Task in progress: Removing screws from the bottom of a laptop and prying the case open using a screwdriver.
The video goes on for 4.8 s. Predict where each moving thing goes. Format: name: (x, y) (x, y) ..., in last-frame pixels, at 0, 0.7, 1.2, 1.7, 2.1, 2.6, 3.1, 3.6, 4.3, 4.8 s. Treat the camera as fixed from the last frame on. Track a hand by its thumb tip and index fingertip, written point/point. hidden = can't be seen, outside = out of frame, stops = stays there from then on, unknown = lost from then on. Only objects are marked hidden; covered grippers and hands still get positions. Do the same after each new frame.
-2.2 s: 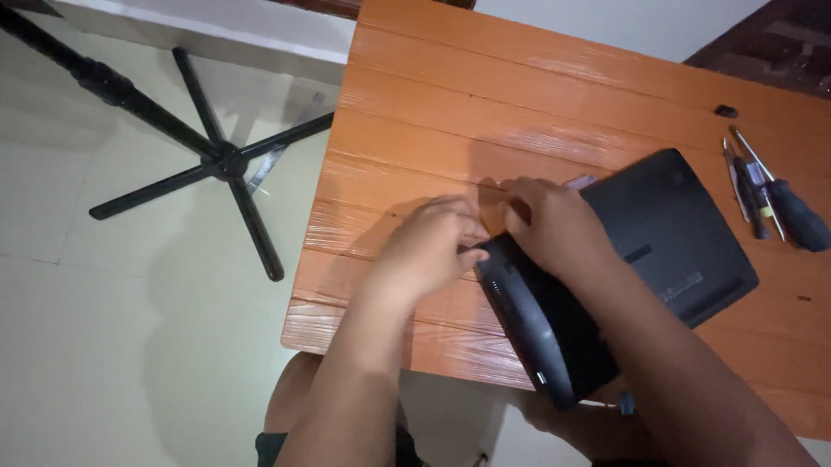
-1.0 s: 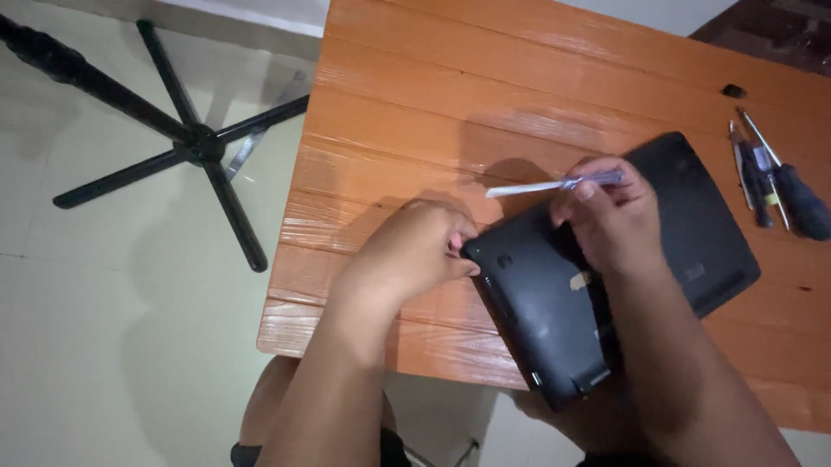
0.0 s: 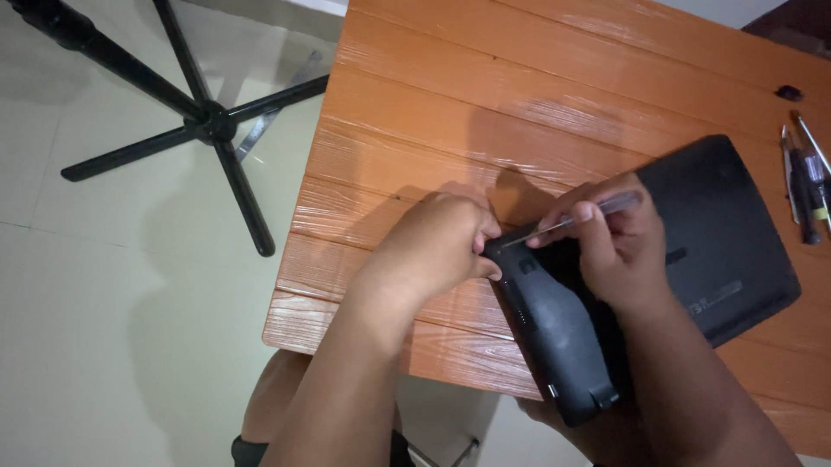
clear blue-purple handled screwdriver: (574, 221) (597, 233) (533, 207) (509, 187) (492, 200) (494, 211) stops
clear purple handled screwdriver: (814, 169) (814, 169) (814, 169) (826, 152) (630, 230) (581, 221) (554, 224) (566, 205) (574, 202) (566, 216)
left hand: (484, 277)/(494, 249) (563, 271)/(572, 274) (531, 219)/(515, 258) (502, 199)/(490, 238) (494, 223)/(483, 226) (480, 258)/(487, 247) (479, 256)/(481, 245) (481, 251)/(483, 245) (483, 254)/(481, 247) (484, 258)/(479, 246)
right hand: (589, 204)/(585, 207) (602, 215)/(583, 227) outside/(828, 194) (806, 123)/outside (623, 228)/(587, 232) (569, 220)/(552, 227) (522, 226)/(512, 245) (553, 196)/(541, 219) (558, 195)/(548, 216) (541, 206)/(531, 232)

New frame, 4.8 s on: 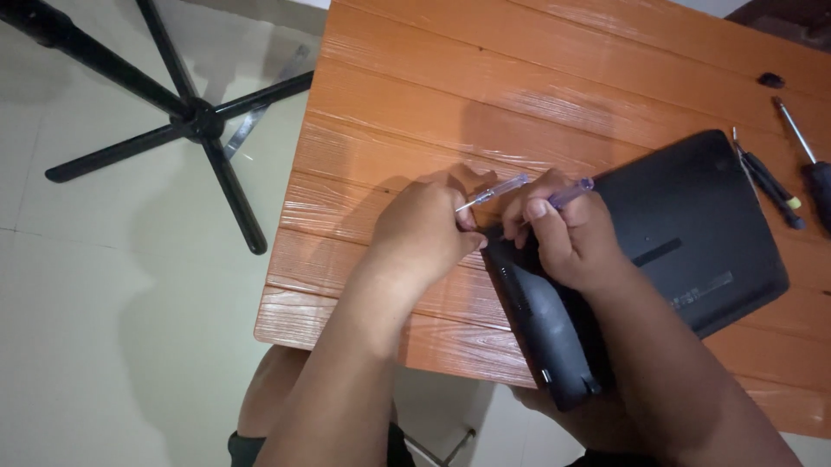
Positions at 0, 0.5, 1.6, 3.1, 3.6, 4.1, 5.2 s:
clear blue-purple handled screwdriver: (480, 197) (479, 198) (470, 206) (564, 196) (549, 202) (545, 211) hidden
clear purple handled screwdriver: (556, 201) (556, 202) (812, 139) (791, 177) stops
left hand: (477, 246)/(471, 235) (472, 241)/(468, 234) (480, 247)/(467, 248) (524, 192)/(529, 177) (489, 193)/(495, 187) (554, 214)/(575, 194) (546, 228)/(570, 224)
right hand: (531, 193)/(522, 219) (533, 196)/(520, 219) (817, 160)/(811, 173) (589, 178)/(574, 175) (562, 192)/(549, 189) (531, 236)/(535, 209) (518, 241)/(517, 224)

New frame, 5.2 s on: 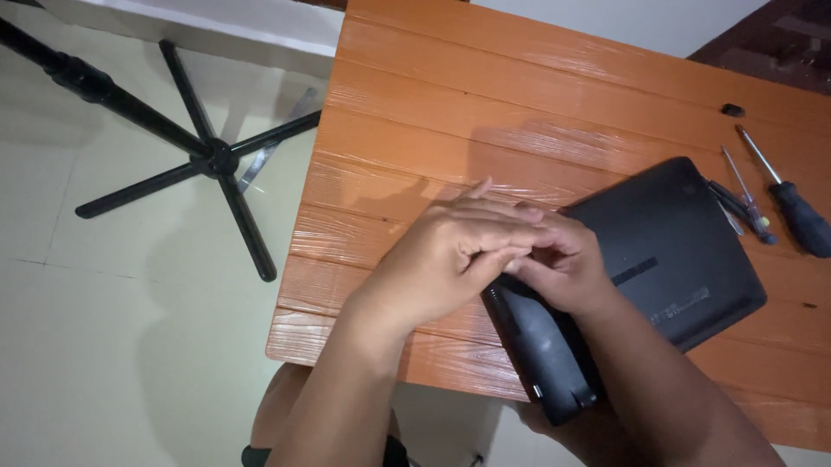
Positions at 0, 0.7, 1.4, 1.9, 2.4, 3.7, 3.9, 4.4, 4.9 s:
clear blue-purple handled screwdriver: hidden (511, 249) (511, 245) (511, 243) (507, 230) (528, 243) (522, 239) (702, 243) (745, 326)
left hand: (525, 250)/(544, 246) (516, 255)/(545, 237) (527, 253)/(525, 245) (525, 258)/(523, 238) (521, 237)/(521, 229) (524, 261)/(525, 210) (475, 268)/(479, 242) (483, 279)/(495, 256) (513, 286)/(500, 247)
right hand: (505, 262)/(504, 247) (504, 255)/(500, 251) (503, 276)/(505, 238) (501, 267)/(491, 233) (504, 245)/(498, 247) (510, 251)/(508, 244) (507, 245)/(497, 227) (717, 220)/(725, 190) (761, 313)/(766, 309)

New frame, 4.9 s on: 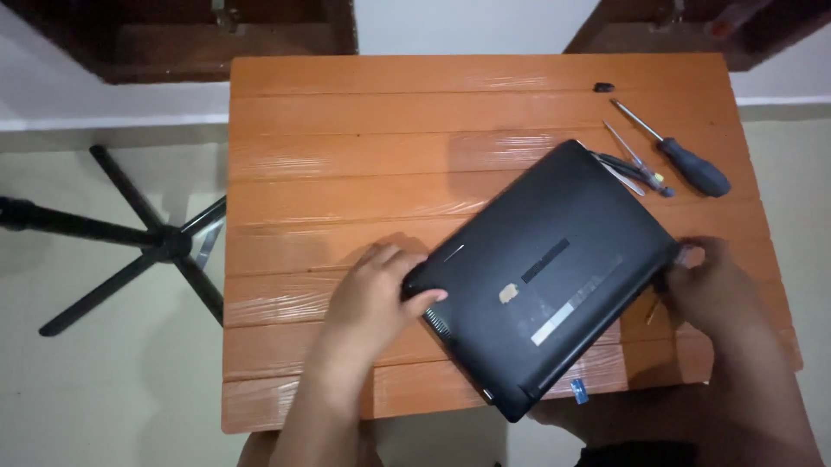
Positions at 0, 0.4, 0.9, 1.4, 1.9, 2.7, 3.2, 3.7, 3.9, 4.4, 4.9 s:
black laptop: (541, 279) (549, 276) (470, 261) (457, 237) (472, 252) (472, 261) (470, 230) (468, 259) (459, 265) (481, 256) (479, 257)
left hand: (443, 296)/(424, 262) (471, 287)/(440, 241) (395, 265)/(384, 268) (371, 257)/(391, 252) (420, 241)/(416, 248) (398, 235)/(411, 237) (392, 244)/(400, 230) (380, 242)/(340, 240) (365, 253)/(323, 271) (411, 248)/(363, 290) (408, 241)/(359, 270)
right hand: (677, 258)/(687, 252) (626, 278)/(647, 324) (553, 273)/(552, 228) (491, 260)/(505, 195) (522, 250)/(511, 193) (578, 228)/(577, 196) (581, 253)/(572, 242) (565, 237)/(580, 217) (547, 228)/(562, 201) (561, 209)/(587, 182) (555, 210)/(585, 188)

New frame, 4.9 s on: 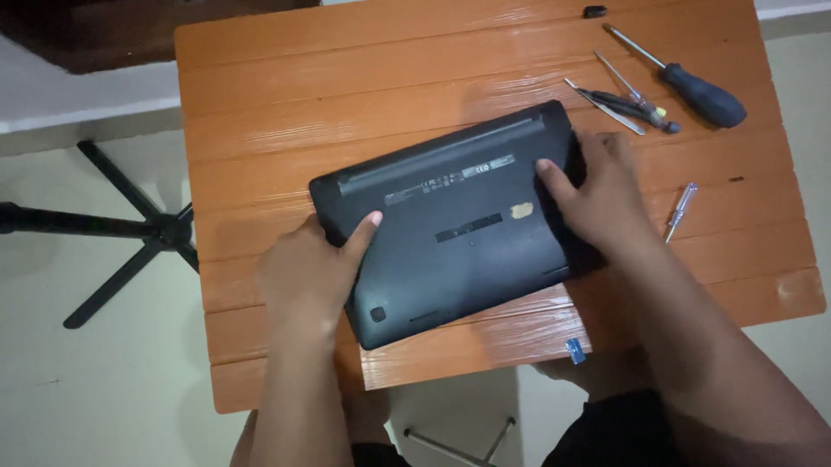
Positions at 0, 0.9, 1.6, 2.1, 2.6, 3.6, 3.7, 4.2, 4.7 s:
clear blue-purple handled screwdriver: (675, 219) (578, 200) (517, 222) (493, 224) (486, 232) (500, 227) (493, 230) (581, 168) (588, 166)
left hand: (377, 213)/(334, 247) (427, 228)/(426, 207) (446, 233)/(449, 207) (489, 246)/(491, 229) (493, 246)/(509, 227) (431, 230)/(394, 160) (422, 227)/(379, 159) (466, 264)/(476, 240) (512, 280)/(481, 236)
right hand: (541, 165)/(575, 137) (603, 176)/(617, 155) (523, 225)/(519, 207) (493, 240)/(483, 232) (493, 258)/(482, 244) (491, 229)/(489, 221) (496, 232)/(471, 213) (626, 119)/(610, 125) (627, 116)/(617, 129)

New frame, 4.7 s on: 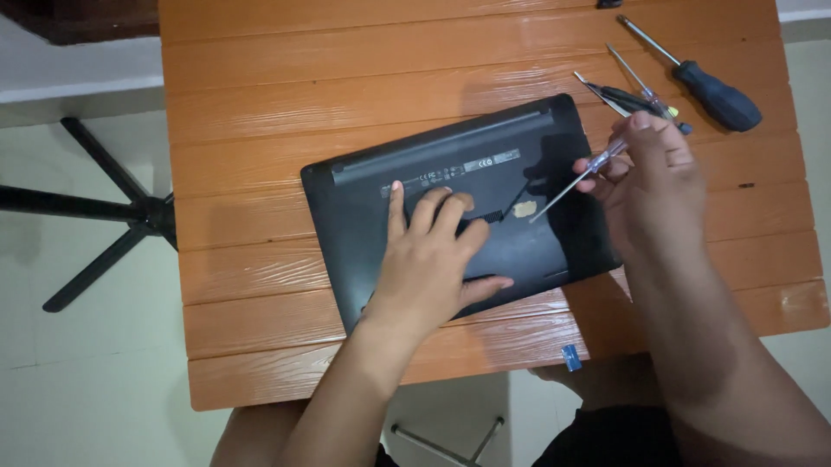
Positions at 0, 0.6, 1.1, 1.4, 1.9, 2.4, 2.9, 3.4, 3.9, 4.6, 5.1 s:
clear blue-purple handled screwdriver: (591, 169) (573, 183) (499, 199) (415, 184) (420, 204) (423, 176) (421, 177) (426, 191) (439, 199) (441, 199) (451, 199)
clear purple handled screwdriver: (647, 92) (647, 92) (647, 92) (638, 85) (522, 211) (500, 242) (490, 246) (483, 248) (483, 245) (482, 242) (664, 167)
left hand: (507, 284)/(477, 237) (517, 280)/(478, 224) (481, 227)/(467, 240) (410, 212)/(388, 236) (411, 234)/(389, 230) (475, 270)/(464, 205) (473, 270)/(462, 206) (478, 270)/(474, 222) (471, 251)/(474, 246) (475, 254)/(474, 244) (475, 254)/(470, 250)
right hand: (635, 118)/(623, 131) (601, 129)/(593, 157) (600, 135)/(574, 151) (634, 91)/(641, 83) (579, 242)/(527, 209) (532, 248)/(502, 239) (529, 271)/(495, 244) (511, 266)/(487, 244) (512, 261)/(481, 247) (512, 258)/(483, 240) (666, 171)/(667, 179)

